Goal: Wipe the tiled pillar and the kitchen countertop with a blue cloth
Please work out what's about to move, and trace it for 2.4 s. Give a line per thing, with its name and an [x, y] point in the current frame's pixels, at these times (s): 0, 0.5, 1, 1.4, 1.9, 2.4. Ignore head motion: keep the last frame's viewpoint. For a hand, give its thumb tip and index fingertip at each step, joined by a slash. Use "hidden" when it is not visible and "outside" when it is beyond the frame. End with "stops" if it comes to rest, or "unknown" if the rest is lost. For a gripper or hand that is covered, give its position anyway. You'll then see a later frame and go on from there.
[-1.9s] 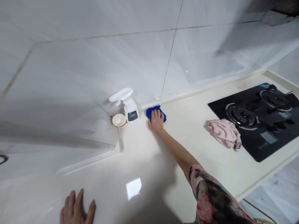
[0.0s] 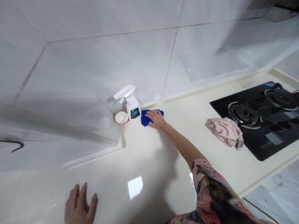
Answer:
blue cloth: [151, 117] [191, 103] [179, 106] [154, 127] [135, 137] [138, 167]
right hand: [150, 121]/[146, 115] [185, 106]/[188, 100] [172, 107]/[176, 102] [147, 135]/[149, 123] [130, 149]/[126, 138] [134, 181]/[129, 165]

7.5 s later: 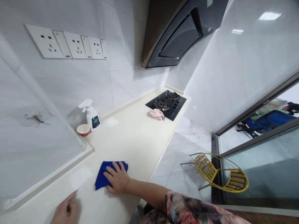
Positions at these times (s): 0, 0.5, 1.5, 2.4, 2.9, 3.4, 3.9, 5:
blue cloth: [110, 174] [110, 177] outside outside outside outside outside outside
right hand: [104, 190]/[103, 173] [146, 168]/[139, 163] [138, 180]/[138, 167] [137, 179]/[138, 167] [138, 179]/[139, 167] [138, 179]/[140, 167] [138, 178]/[140, 166] [135, 181]/[137, 167]

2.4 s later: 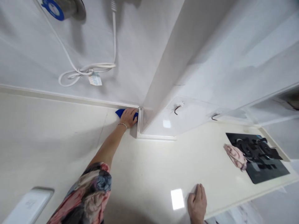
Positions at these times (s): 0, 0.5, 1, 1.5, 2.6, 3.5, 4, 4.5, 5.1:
blue cloth: [127, 115] [124, 132] [127, 123] [129, 117] [149, 192] [115, 164] [76, 152] [141, 180] [146, 213]
left hand: [136, 117]/[137, 110] [131, 138]/[133, 128] [133, 125]/[136, 120] [135, 118]/[138, 114] [160, 199]/[159, 181] [128, 169]/[126, 155] [94, 150]/[85, 140] [154, 193]/[151, 173] outside/[156, 204]
right hand: [194, 194]/[198, 184] [193, 193]/[198, 184] [194, 194]/[198, 185] [194, 194]/[198, 184] [192, 193]/[199, 184] [194, 195]/[197, 186] [189, 199]/[196, 189] stops

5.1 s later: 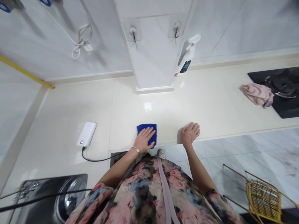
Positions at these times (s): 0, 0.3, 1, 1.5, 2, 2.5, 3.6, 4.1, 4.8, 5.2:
blue cloth: [147, 134] [118, 135] [152, 128] [181, 124] [185, 121] [161, 127] [216, 125] [185, 129] [198, 124] [197, 105]
left hand: [153, 142]/[155, 131] [125, 139]/[125, 129] [161, 135]/[161, 125] [189, 135]/[191, 124] [189, 131]/[192, 121] [166, 129]/[167, 120] [142, 115]/[138, 109] stops
right hand: [186, 128]/[192, 122] [186, 129]/[191, 123] [190, 129]/[192, 123] [194, 126]/[192, 122] [194, 127]/[194, 121] [181, 128]/[183, 121] [211, 127]/[215, 120] [176, 132]/[181, 123] [192, 125]/[194, 118] [190, 102]/[197, 99]

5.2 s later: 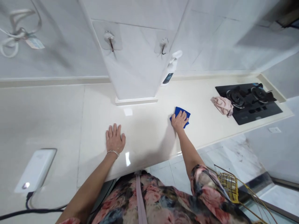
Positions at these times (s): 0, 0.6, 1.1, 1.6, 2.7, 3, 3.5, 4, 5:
blue cloth: [181, 117] [137, 121] [156, 119] [125, 115] [117, 114] [113, 127] [100, 115] [105, 92] [111, 128]
left hand: [123, 134]/[120, 126] [122, 135]/[119, 126] [108, 132]/[104, 124] [108, 132]/[105, 124] [126, 118]/[119, 111] [119, 131]/[116, 122] [106, 114]/[103, 108] [111, 91]/[111, 87] [117, 130]/[115, 122]
right hand: [174, 115]/[180, 111] [131, 127]/[132, 117] [153, 122]/[155, 114] [117, 119]/[123, 110] [160, 141]/[160, 133] [161, 143]/[161, 135] [160, 145]/[160, 137] stops

